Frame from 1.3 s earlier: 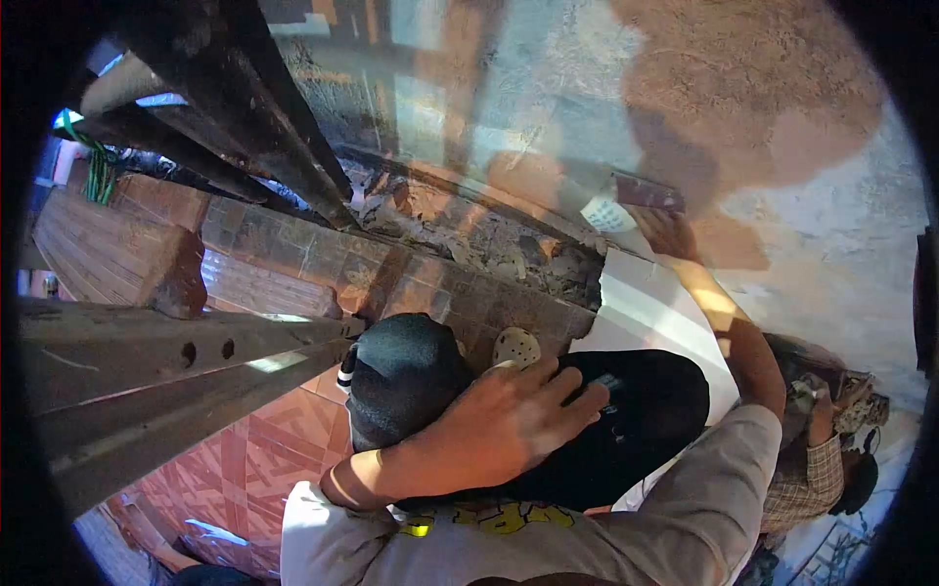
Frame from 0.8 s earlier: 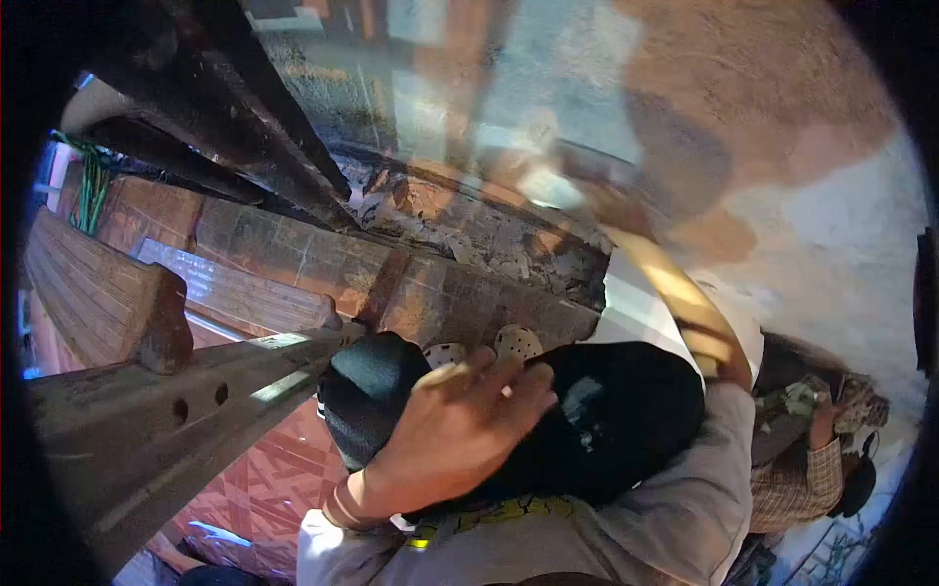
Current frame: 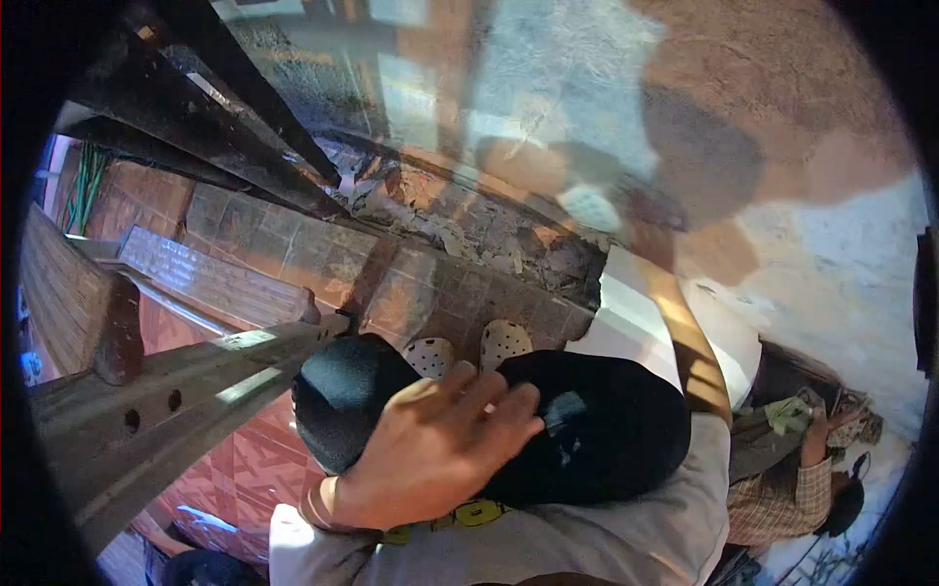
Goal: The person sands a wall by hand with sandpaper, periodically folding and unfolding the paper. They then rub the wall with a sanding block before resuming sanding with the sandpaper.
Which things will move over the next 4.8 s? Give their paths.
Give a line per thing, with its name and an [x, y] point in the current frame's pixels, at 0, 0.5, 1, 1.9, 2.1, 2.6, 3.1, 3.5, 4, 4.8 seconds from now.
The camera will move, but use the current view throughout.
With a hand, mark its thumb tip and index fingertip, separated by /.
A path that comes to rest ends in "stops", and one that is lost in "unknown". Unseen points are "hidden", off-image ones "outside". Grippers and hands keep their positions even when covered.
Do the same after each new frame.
reddish-brown sandpaper sheet: [628, 205] [383, 89] [675, 229] [561, 165] [578, 171] [441, 113] [546, 160] [363, 85] [581, 184] [498, 267]
left hand: [522, 423]/[515, 390] [517, 408]/[506, 374] [549, 415]/[545, 382] [528, 447]/[517, 419] [553, 451]/[545, 419] [525, 409]/[518, 381] [555, 419]/[548, 387] [526, 408]/[513, 378] [548, 435]/[544, 408] [510, 459]/[506, 427]
right hand: [624, 220]/[614, 195] [411, 118]/[392, 92] [686, 240]/[674, 214] [567, 193]/[556, 169] [582, 205]/[578, 178] [460, 147]/[451, 123] [559, 205]/[555, 176] [388, 121]/[383, 95] [565, 227]/[564, 192] [558, 250]/[520, 240]

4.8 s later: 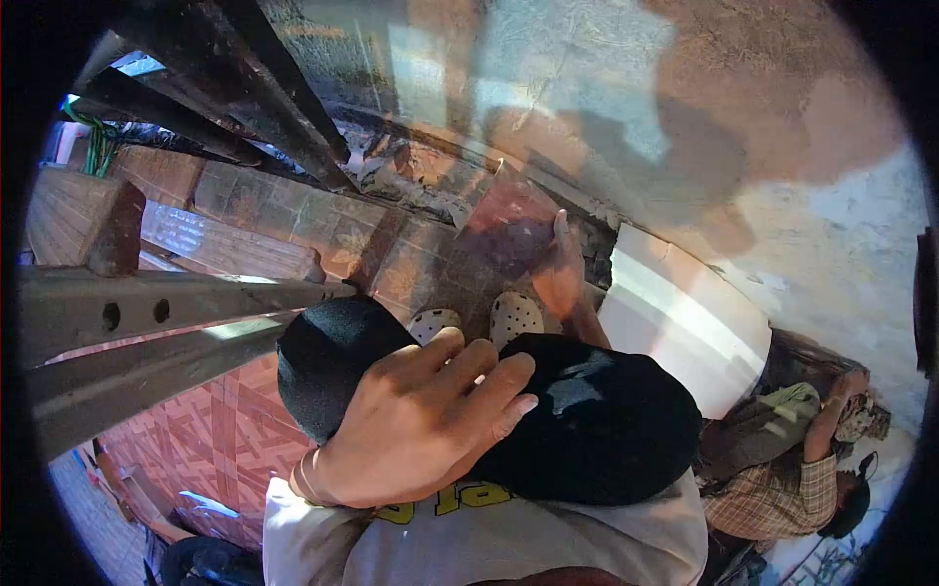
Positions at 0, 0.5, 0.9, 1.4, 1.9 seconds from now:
reddish-brown sandpaper sheet: [508, 229] [511, 220] [512, 212] [544, 221] [540, 207]
left hand: [521, 405]/[517, 364] [518, 400]/[516, 359] [515, 399]/[515, 366] [502, 341]/[471, 320] [495, 307]/[478, 293]
right hand: [567, 211]/[529, 202] [571, 213]/[521, 202] [566, 216]/[529, 191] [577, 216]/[547, 255] [595, 210]/[532, 191]

